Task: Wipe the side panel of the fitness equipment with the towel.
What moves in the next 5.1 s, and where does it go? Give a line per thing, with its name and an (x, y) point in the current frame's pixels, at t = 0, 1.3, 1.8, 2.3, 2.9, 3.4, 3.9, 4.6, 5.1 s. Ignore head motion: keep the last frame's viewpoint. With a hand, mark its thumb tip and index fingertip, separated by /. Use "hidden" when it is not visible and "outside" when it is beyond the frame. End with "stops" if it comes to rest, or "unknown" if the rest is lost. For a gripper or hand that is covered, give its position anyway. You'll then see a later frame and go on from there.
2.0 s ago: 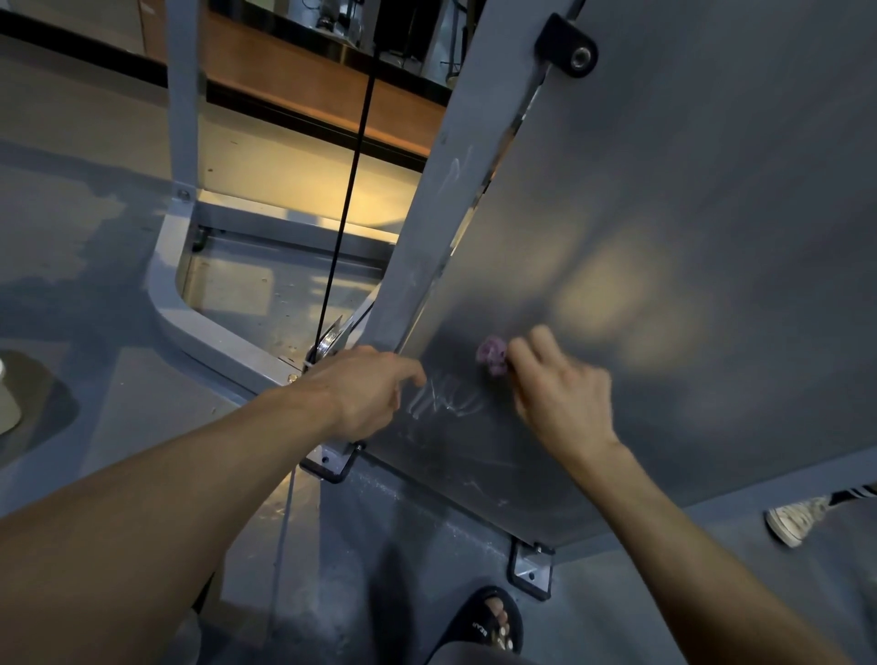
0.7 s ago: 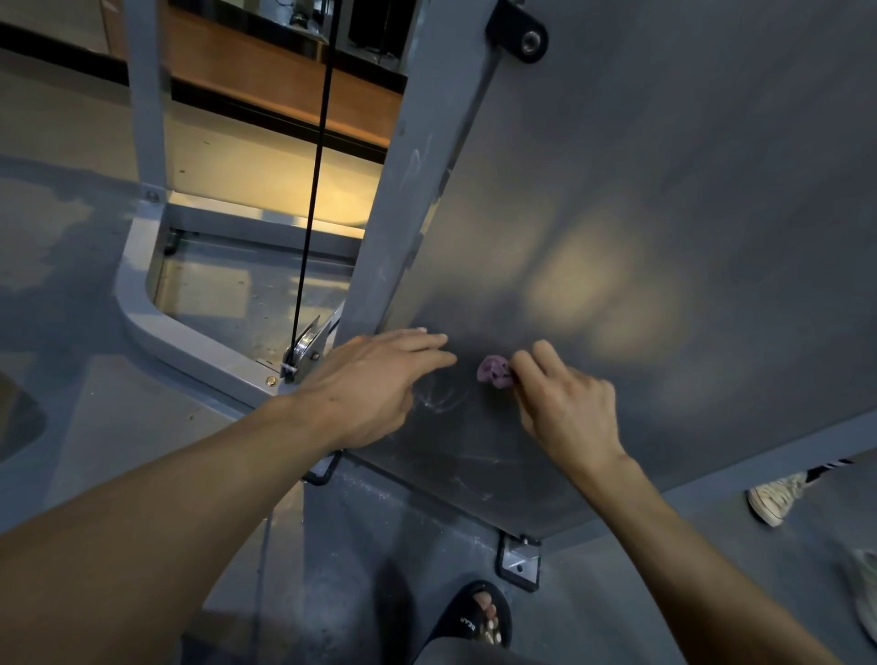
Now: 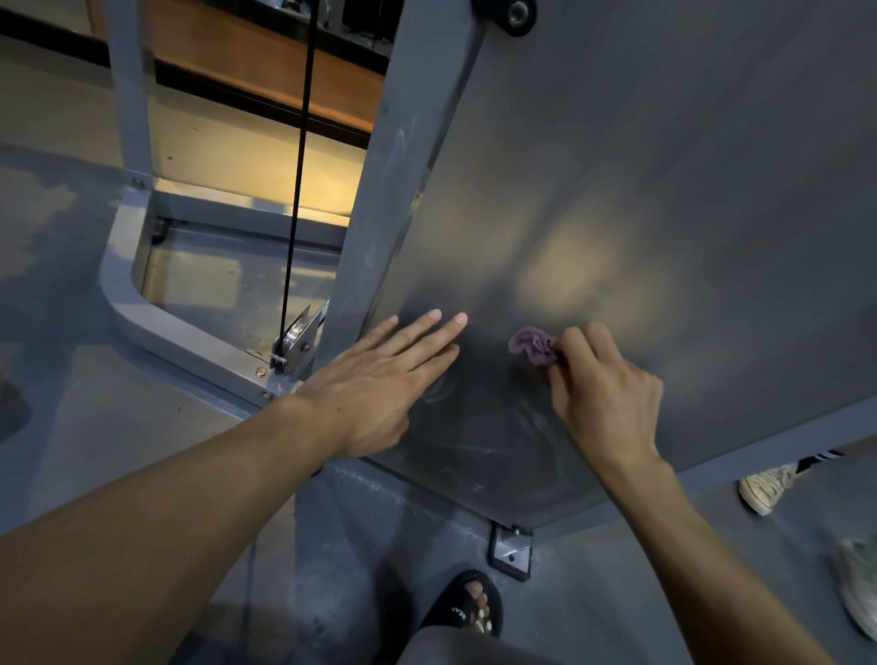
small purple towel: (533, 346) (520, 396) (550, 386) (579, 383) (558, 406) (593, 404) (618, 397) (578, 418) (559, 452)
left hand: (406, 399)/(458, 332) (412, 409)/(462, 348) (416, 419)/(467, 355) (400, 419)/(466, 349) (418, 405)/(482, 339) (453, 423)/(525, 364) (452, 431)/(525, 371) (455, 437)/(528, 378) (456, 437)/(529, 381)
right hand: (563, 361)/(572, 362) (551, 414)/(553, 410) (577, 406)/(585, 403) (605, 403)/(616, 401) (585, 420)/(592, 420) (622, 419)/(631, 422) (642, 412)/(657, 422) (607, 425)/(611, 432) (584, 470)/(590, 466)

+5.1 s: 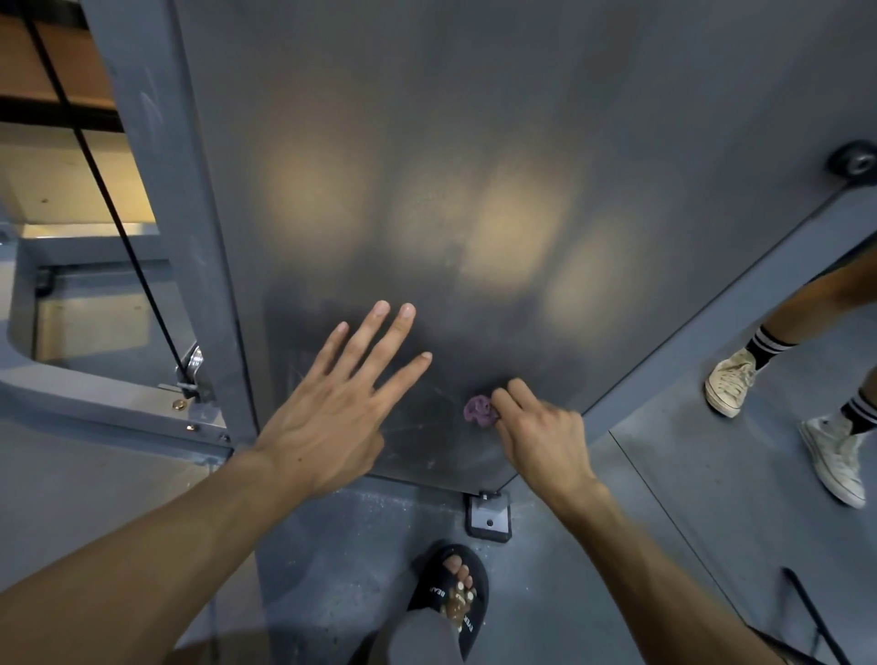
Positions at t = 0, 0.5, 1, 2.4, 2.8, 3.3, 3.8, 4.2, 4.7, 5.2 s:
small purple towel: (480, 410) (476, 404) (535, 364) (573, 398) (628, 374) (554, 444) (540, 452) (579, 404) (534, 456) (555, 488)
left hand: (356, 423)/(418, 346) (359, 425)/(421, 346) (360, 427)/(422, 347) (411, 436)/(475, 359) (410, 441)/(473, 365) (410, 439)/(473, 365) (413, 440)/(474, 366) (411, 439)/(475, 369) (403, 438)/(466, 366) (271, 414)/(303, 327)
right hand: (509, 421)/(510, 416) (501, 413)/(504, 410) (562, 374)/(570, 377) (591, 409)/(600, 412) (634, 378)/(645, 385) (549, 437)/(563, 452) (547, 444)/(556, 455) (595, 396)/(593, 409) (543, 449)/(548, 461) (562, 477)/(573, 487)

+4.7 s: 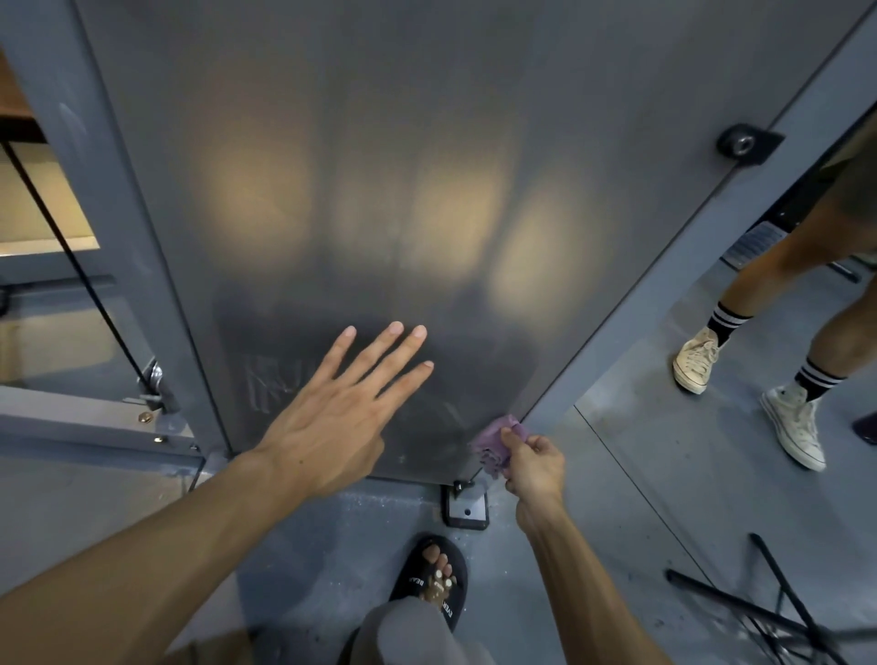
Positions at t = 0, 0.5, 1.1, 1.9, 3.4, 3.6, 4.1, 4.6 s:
small purple towel: (497, 441) (511, 468) (498, 523) (543, 404) (505, 420) (503, 424) (507, 422) (487, 445)
left hand: (362, 430)/(419, 357) (221, 414)/(248, 327) (351, 443)/(415, 381) (421, 405)/(467, 361) (419, 419)/(470, 372) stops
right hand: (506, 434)/(510, 445) (518, 457)/(528, 466) (507, 522)/(502, 522) (564, 394)/(551, 407) (520, 414)/(512, 424) (515, 418)/(507, 429) (521, 417)/(515, 423) (498, 440)/(492, 448)

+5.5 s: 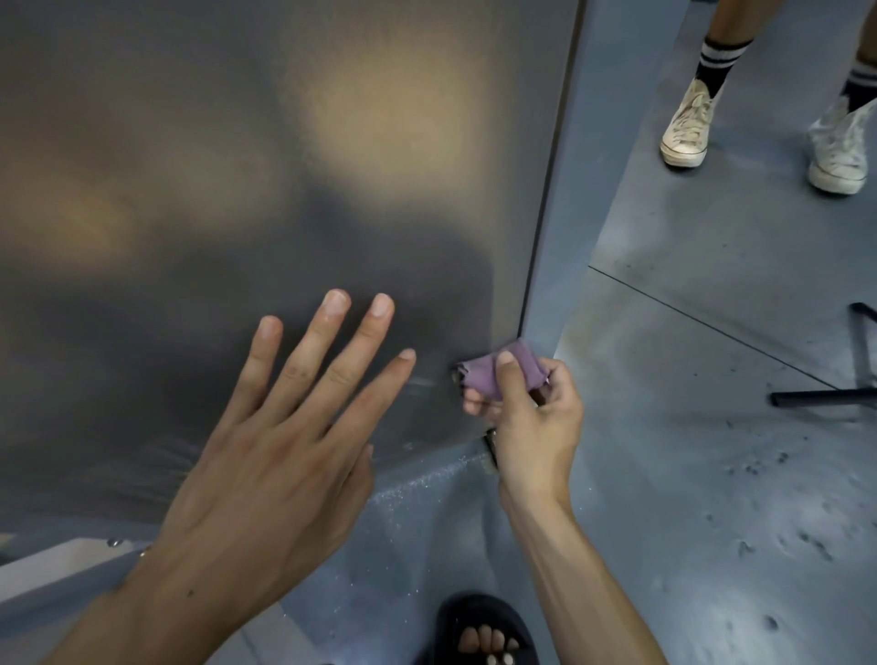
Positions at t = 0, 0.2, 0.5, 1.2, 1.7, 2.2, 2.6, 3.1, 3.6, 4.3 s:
small purple towel: (499, 373) (494, 397) (495, 420) (490, 426) (487, 438) (487, 431) (481, 447) (476, 450) (504, 456) (513, 431)
left hand: (357, 439)/(394, 341) (356, 432)/(380, 332) (356, 443)/(388, 346) (360, 444)/(394, 352) (361, 443)/(396, 352) (359, 445)/(396, 352) (360, 446)/(397, 353) (363, 443)/(398, 353) stops
right hand: (512, 359)/(512, 371) (498, 381)/(500, 391) (497, 410)/(501, 418) (493, 417)/(498, 424) (486, 434)/(491, 436) (492, 424)/(493, 431) (477, 444)/(482, 455) (477, 451)/(479, 445) (508, 459)/(506, 457) (512, 434)/(505, 429)

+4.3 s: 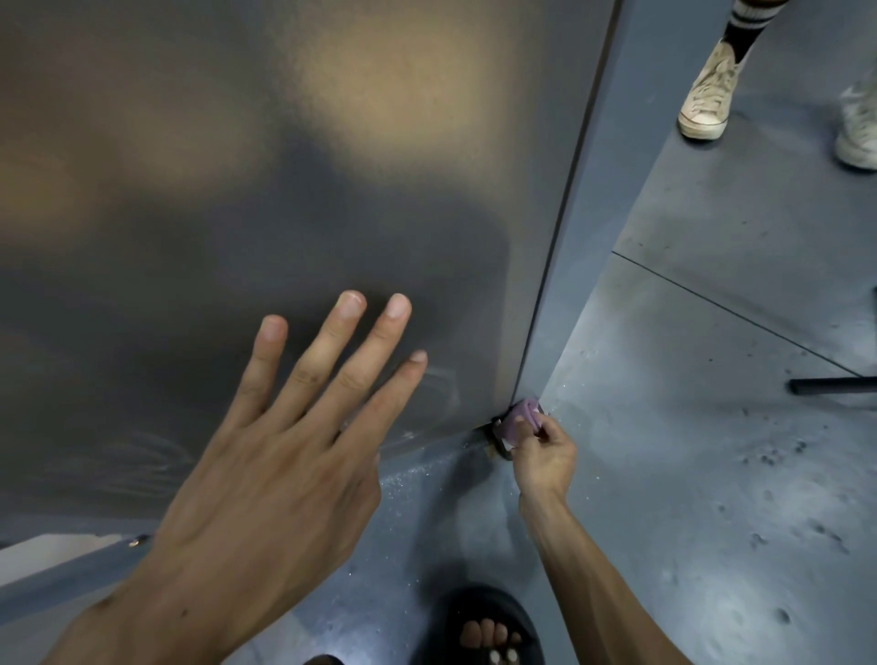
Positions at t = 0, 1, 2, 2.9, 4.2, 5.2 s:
small purple towel: (519, 420) (489, 433) (476, 440) (467, 427) (459, 409) (454, 382)
right hand: (519, 423)/(512, 417) (484, 436)/(492, 433) (479, 442)/(477, 441) (469, 433)/(471, 426) (464, 398)/(462, 400) (461, 369)/(459, 375)

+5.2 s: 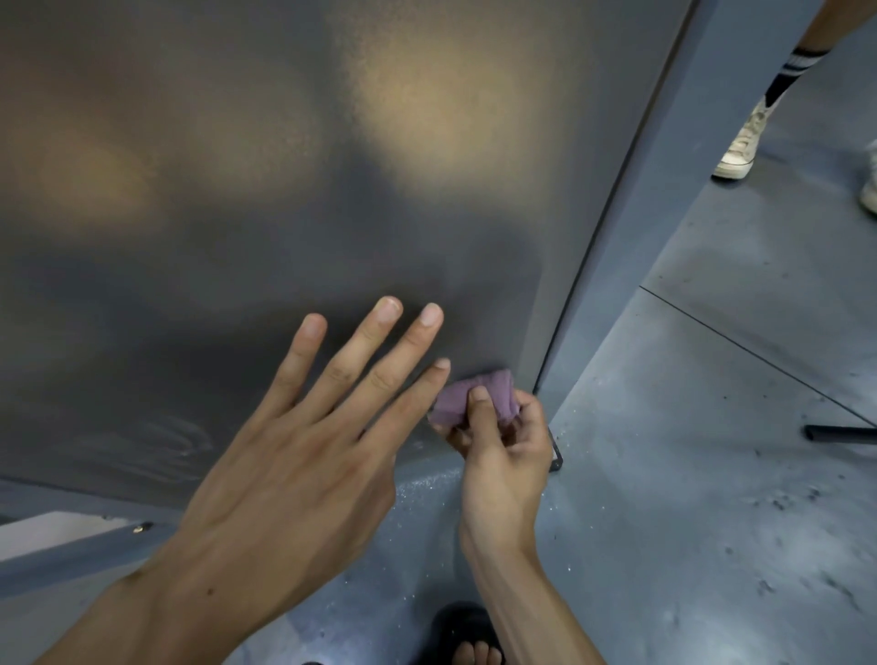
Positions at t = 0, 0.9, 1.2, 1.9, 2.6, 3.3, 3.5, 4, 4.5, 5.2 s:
small purple towel: (473, 399) (468, 401) (471, 388) (476, 386) (511, 395) (326, 392) (178, 436) outside (101, 451) (491, 365)
left hand: (367, 448)/(431, 347) (363, 449)/(428, 343) (355, 449)/(427, 343) (105, 514)/(172, 353) outside outside outside outside outside outside
right hand: (481, 386)/(479, 392) (473, 389)/(471, 396) (472, 379)/(474, 384) (477, 373)/(493, 379) (525, 382)/(543, 390) (340, 385)/(345, 395) (197, 424)/(205, 442) outside (128, 443)/(124, 442) (516, 354)/(534, 369)

